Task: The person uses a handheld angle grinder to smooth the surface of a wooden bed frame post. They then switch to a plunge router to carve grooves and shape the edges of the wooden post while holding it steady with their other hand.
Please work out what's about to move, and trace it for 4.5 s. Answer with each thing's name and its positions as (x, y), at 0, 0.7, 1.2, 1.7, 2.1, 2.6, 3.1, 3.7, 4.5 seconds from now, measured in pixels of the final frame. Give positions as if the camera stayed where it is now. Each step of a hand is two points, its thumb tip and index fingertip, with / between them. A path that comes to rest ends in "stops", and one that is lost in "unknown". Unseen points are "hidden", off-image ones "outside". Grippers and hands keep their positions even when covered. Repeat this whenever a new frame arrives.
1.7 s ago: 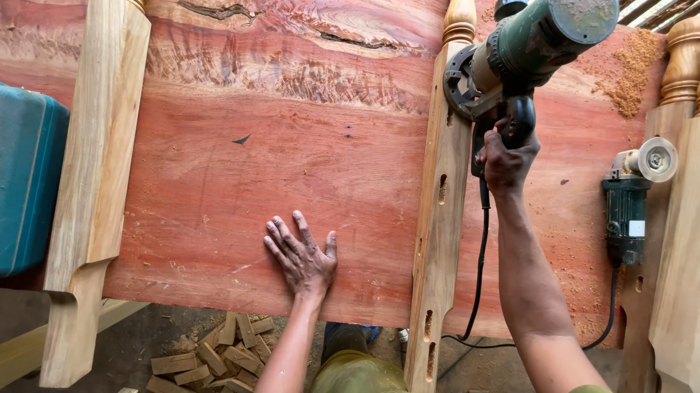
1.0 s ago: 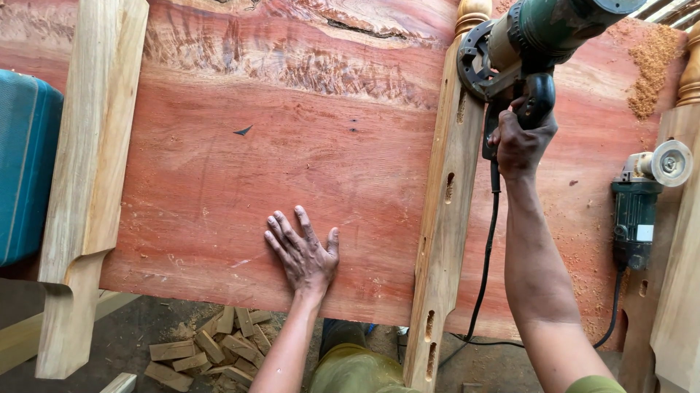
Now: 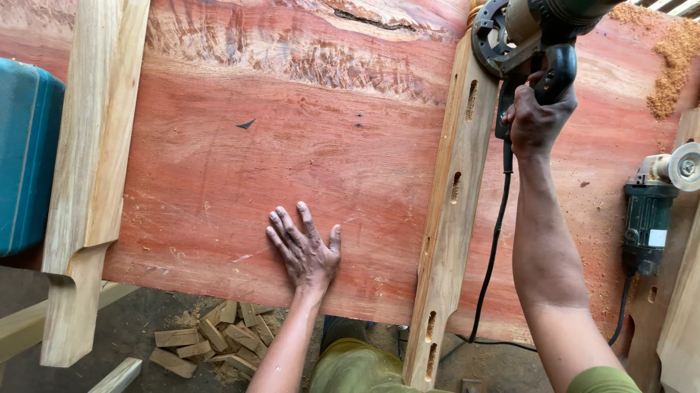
green plunge router: (551, 16) (616, 117) (618, 371) (625, 360) (628, 328) (627, 320) (613, 333) (619, 349) (612, 346)
turned wooden post with mortise slots: (455, 188) (455, 188) (452, 189) (362, 205) (383, 162) (340, 173) (366, 203) (362, 195) (358, 203)
left hand: (338, 225)/(299, 205) (336, 229)/(298, 209) (440, 386)/(414, 355) (285, 330)/(258, 310) (419, 179)/(392, 134) (386, 167)/(391, 129) (415, 176)/(413, 167) (402, 184)/(404, 164) (401, 193)/(401, 166)
right hand: (522, 86)/(529, 84) (572, 189)/(583, 193) outside outside outside/(607, 386) (602, 389)/(607, 379) outside/(593, 387) outside outside

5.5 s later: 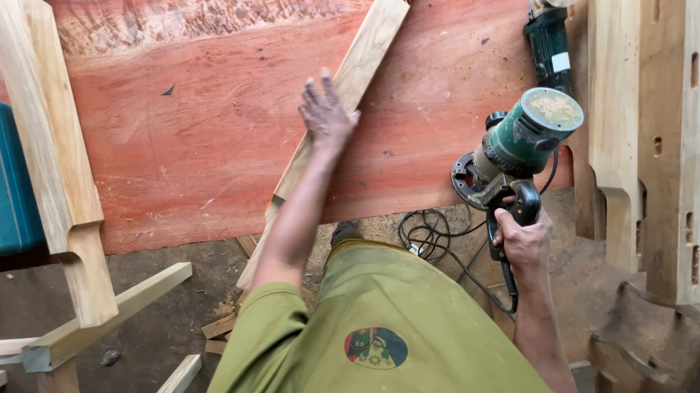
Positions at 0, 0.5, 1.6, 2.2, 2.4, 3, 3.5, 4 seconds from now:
green plunge router: (515, 147) (516, 148) (512, 143) (506, 137) (506, 135) (525, 136) (516, 139) (506, 158)
turned wooden post with mortise slots: (320, 131) (318, 132) (309, 132) (290, 130) (272, 126) outside (347, 3) (366, 24)
left hand: (357, 113)/(329, 80) (347, 130)/(314, 97) (332, 114)/(305, 80) (323, 110)/(297, 62) (321, 112)/(293, 56) outside (345, 55)/(378, 62) (357, 143)/(324, 131)
right hand: (497, 211)/(503, 201) (498, 212)/(502, 203) (494, 206)/(498, 198) (495, 199)/(499, 194) (495, 199)/(501, 193) (514, 198)/(517, 193) (500, 204)/(505, 197) (497, 224)/(504, 215)

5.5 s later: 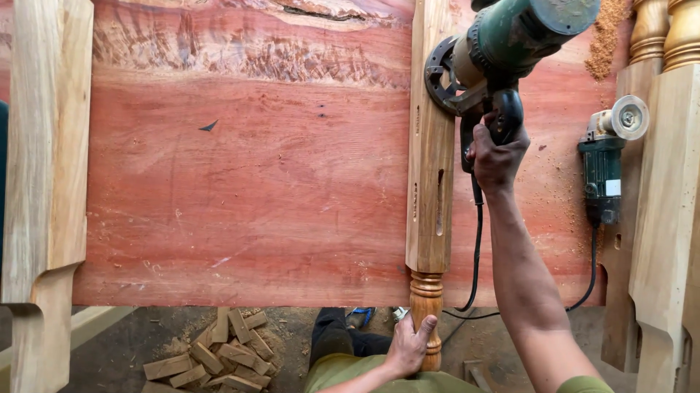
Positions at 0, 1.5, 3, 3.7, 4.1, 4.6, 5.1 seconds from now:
green plunge router: (501, 51) (490, 86) (492, 239) (492, 275) (491, 284) (491, 280) (490, 256)
turned wooden post with mortise slots: (431, 76) (427, 102) (425, 197) (420, 230) (419, 229) (417, 224) (416, 218)
right hand: (479, 123)/(485, 126) (465, 154)/(471, 153) (461, 296)/(468, 293) (461, 335)/(468, 333) (460, 347)/(467, 345) (460, 342)/(467, 340) (465, 323)/(470, 320)

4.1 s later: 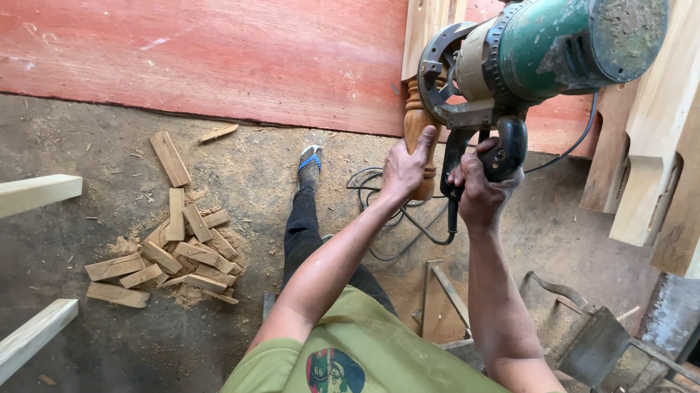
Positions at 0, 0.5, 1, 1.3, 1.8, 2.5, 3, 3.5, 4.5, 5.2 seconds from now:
green plunge router: (518, 59) (519, 53) (522, 22) outside outside outside outside outside outside outside
turned wooden post with mortise slots: (424, 22) (422, 16) outside outside outside outside outside outside outside outside
left hand: (425, 128)/(418, 152) (426, 129)/(416, 153) (431, 127)/(418, 153) (430, 124)/(420, 151) (436, 124)/(424, 149) (435, 121)/(425, 150) (435, 118)/(426, 144) (435, 116)/(424, 145) (434, 116)/(423, 139) (433, 119)/(420, 140)
right hand: (466, 154)/(475, 149) (466, 148)/(476, 143) (474, 125)/(482, 120) (477, 108)/(485, 102) (481, 78)/(489, 72) (486, 28)/(493, 22) outside outside outside outside

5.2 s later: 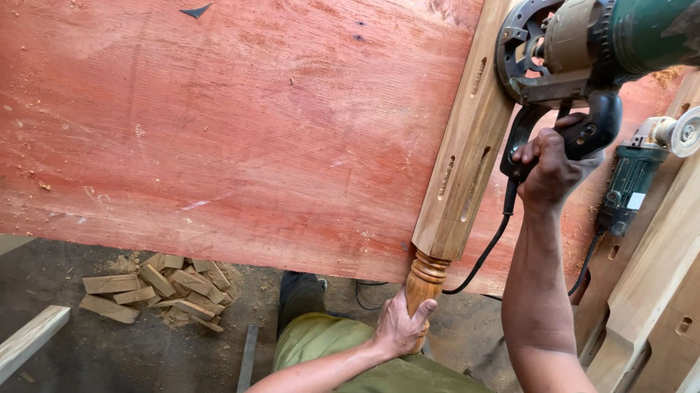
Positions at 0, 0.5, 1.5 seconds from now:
right hand: (546, 131)/(556, 128) (549, 123)/(563, 118) (555, 107)/(571, 93)

